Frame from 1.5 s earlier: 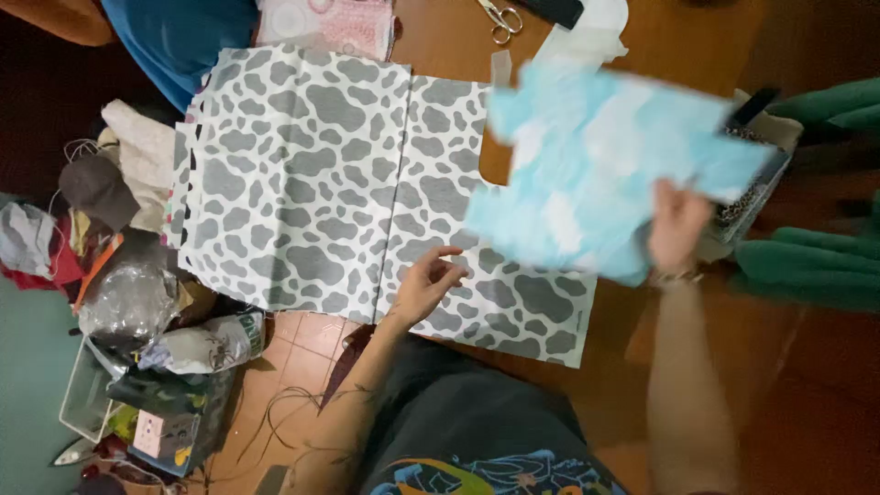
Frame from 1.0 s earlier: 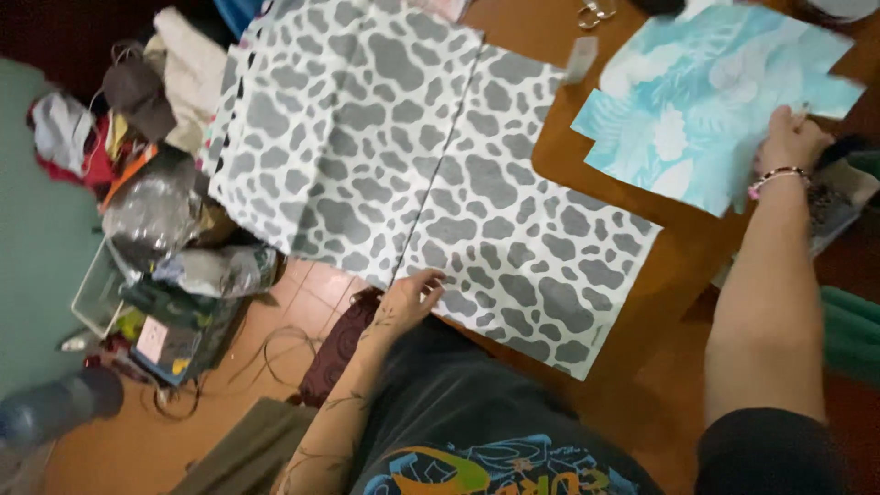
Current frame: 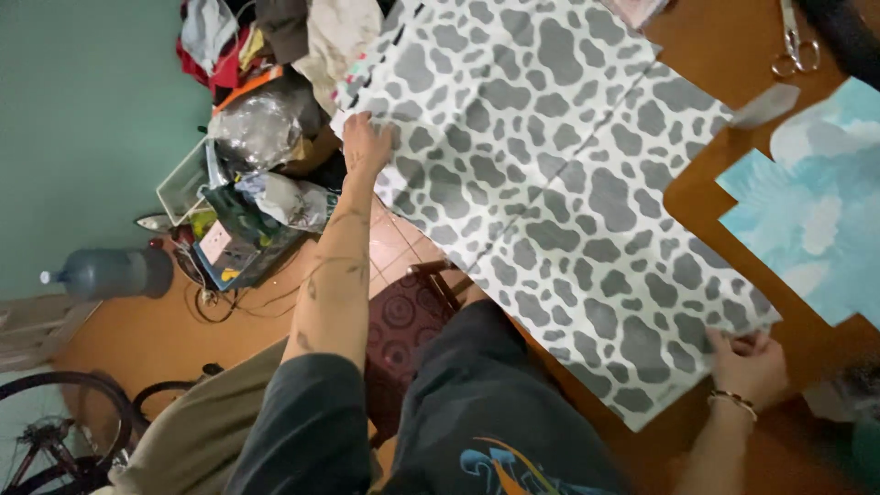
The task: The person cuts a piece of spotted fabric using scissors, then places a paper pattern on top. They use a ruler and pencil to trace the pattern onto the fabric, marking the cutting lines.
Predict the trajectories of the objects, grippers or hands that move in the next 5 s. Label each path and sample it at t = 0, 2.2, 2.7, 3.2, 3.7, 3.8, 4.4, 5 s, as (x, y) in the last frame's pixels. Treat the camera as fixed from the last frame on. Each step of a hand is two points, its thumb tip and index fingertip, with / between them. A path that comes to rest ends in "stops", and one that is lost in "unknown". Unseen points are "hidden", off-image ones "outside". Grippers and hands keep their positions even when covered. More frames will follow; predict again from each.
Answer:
cow-print spotted fabric: (543, 199) hidden (608, 240) (583, 227) (568, 206) (558, 201) (547, 191) (547, 191)
left hand: (390, 123)/(370, 114) (446, 70)/(420, 22) (523, 184)/(542, 119) (525, 215)/(551, 178) (556, 273)/(555, 221) (557, 275)/(556, 222) (557, 292)/(561, 251) (540, 254)/(546, 228)

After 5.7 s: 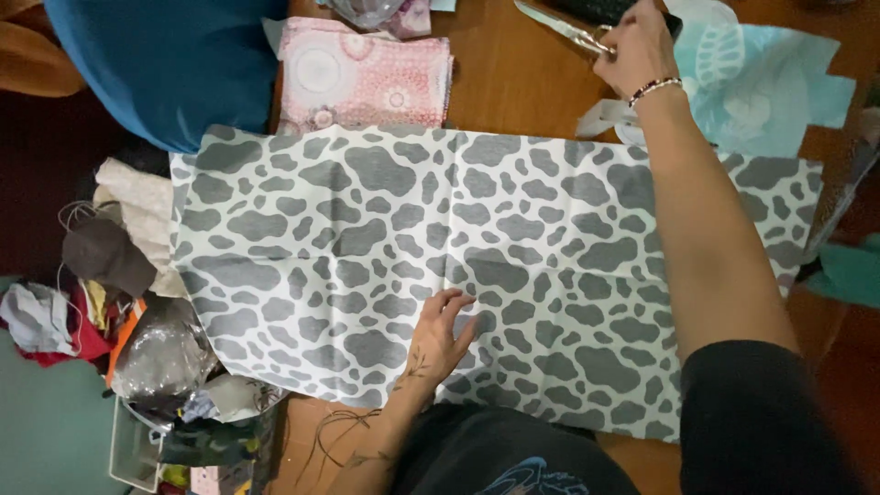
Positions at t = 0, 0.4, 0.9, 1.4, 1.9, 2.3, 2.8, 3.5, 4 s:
cow-print spotted fabric: (461, 275) (461, 275) (481, 261) (542, 285) (517, 274) (513, 272) (514, 280) (537, 267) (534, 300)
metal scissors: (575, 33) (742, 189) (843, 456) (876, 478) (737, 394) (740, 394) (736, 394) (735, 381) (728, 389)
left hand: (476, 319)/(473, 300) (514, 342)/(518, 322) (585, 376)/(580, 325) (566, 372)/(560, 320) (562, 377)/(552, 325) (561, 370)/(544, 324) (558, 372)/(543, 325) (487, 436)/(441, 440) (264, 460)/(271, 417)
right hand: (604, 52)/(606, 39) (710, 194)/(744, 229) (800, 449)/(823, 473) (841, 472)/(866, 485) (748, 417)/(752, 409) (749, 417)/(753, 407) (748, 416)/(755, 408) (734, 407)/(752, 402) (745, 414)/(755, 407)

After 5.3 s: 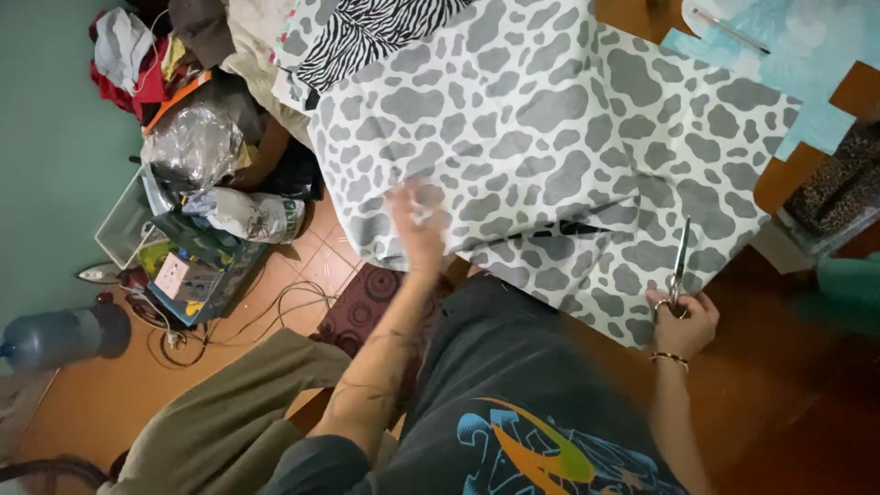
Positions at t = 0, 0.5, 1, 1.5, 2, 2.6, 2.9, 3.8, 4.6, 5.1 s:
cow-print spotted fabric: (543, 172) (535, 160) (606, 229) (662, 263) (711, 225) (635, 261) (686, 209) (519, 187) (494, 119) (479, 77)
metal scissors: (679, 275) (683, 258) (759, 176) outside outside outside outside hidden hidden (750, 256)
left hand: (443, 201)/(420, 186) (360, 208)/(367, 217) (600, 178)/(571, 164) (835, 306)/(820, 202) (707, 213)/(701, 202) (832, 303)/(822, 274) (665, 196)/(632, 128) (201, 240)/(186, 231) unknown
right hand: (654, 299)/(674, 299) (654, 275)/(671, 284) (670, 225)/(679, 163) (810, 144)/(865, 104) outside (809, 294)/outside outside unknown

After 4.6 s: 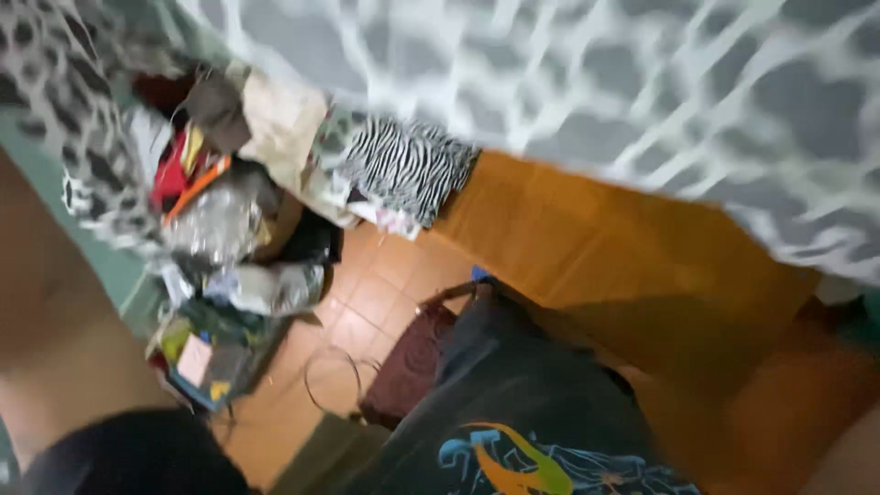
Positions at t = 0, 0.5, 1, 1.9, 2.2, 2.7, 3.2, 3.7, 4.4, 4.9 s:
cow-print spotted fabric: (538, 204) (520, 163) (520, 182) (511, 190) (520, 192) (538, 191) (539, 209) (538, 200) (533, 196) (530, 199)
metal scissors: hidden (817, 314) (814, 361) (742, 382) (783, 375) (747, 356) (734, 349) (751, 354) (786, 294) (786, 298)

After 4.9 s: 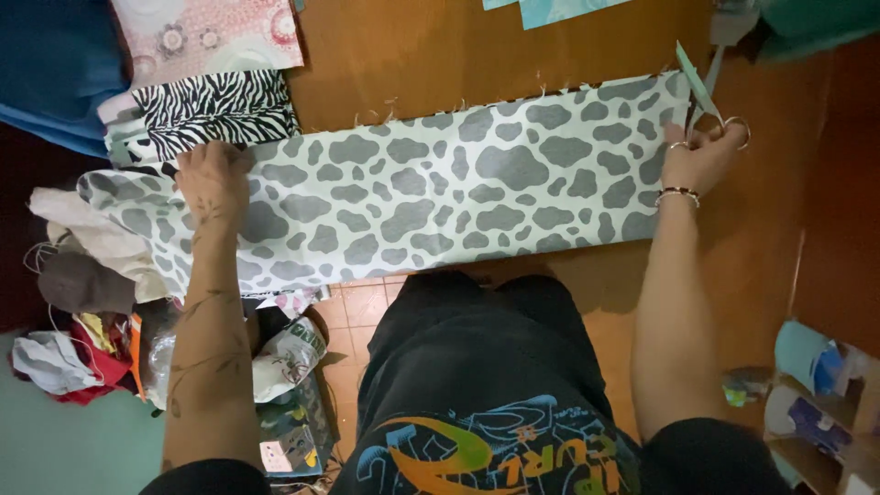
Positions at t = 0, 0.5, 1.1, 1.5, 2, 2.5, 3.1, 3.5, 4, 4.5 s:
cow-print spotted fabric: (406, 186) (391, 201) stops
metal scissors: (705, 100) (695, 103) (554, 224) (611, 187) (597, 17) outside outside stops
left hand: (245, 155)/(233, 155) (508, 263)/(504, 205) (531, 229)/(515, 179) (453, 152)/(433, 114) (587, 234)/(595, 193) (598, 233)/(597, 185) (582, 220)/(585, 183) (431, 218)/(403, 193) (384, 228)/(345, 208) outside
right hand: (667, 122)/(719, 120) (672, 129)/(718, 124) (558, 222)/(573, 191) (613, 197)/(660, 155) (611, 50)/(632, 68) outside (585, 210)/(585, 176) (596, 213)/(615, 169) (612, 197)/(633, 158) outside

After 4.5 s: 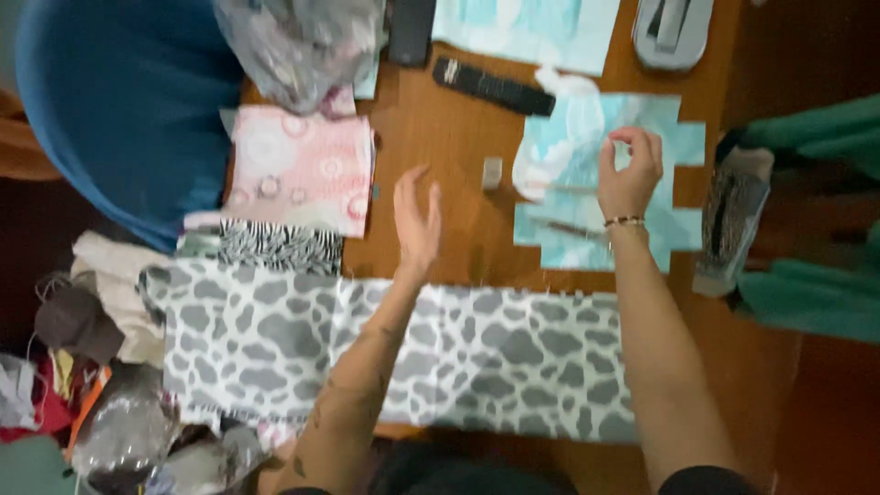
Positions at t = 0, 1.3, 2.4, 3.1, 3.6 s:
large pale turquoise rectangular pattern piece: (529, 33) (550, 3) (546, 7) stops
small turquoise fabric piece: hidden outside outside stops
left hand: (435, 187)/(427, 167) (475, 3)/outside (447, 12)/outside stops
right hand: (606, 146)/(613, 139) (604, 46)/(613, 41) (595, 60)/(604, 50) (596, 58)/(610, 50) (601, 57)/(608, 60)

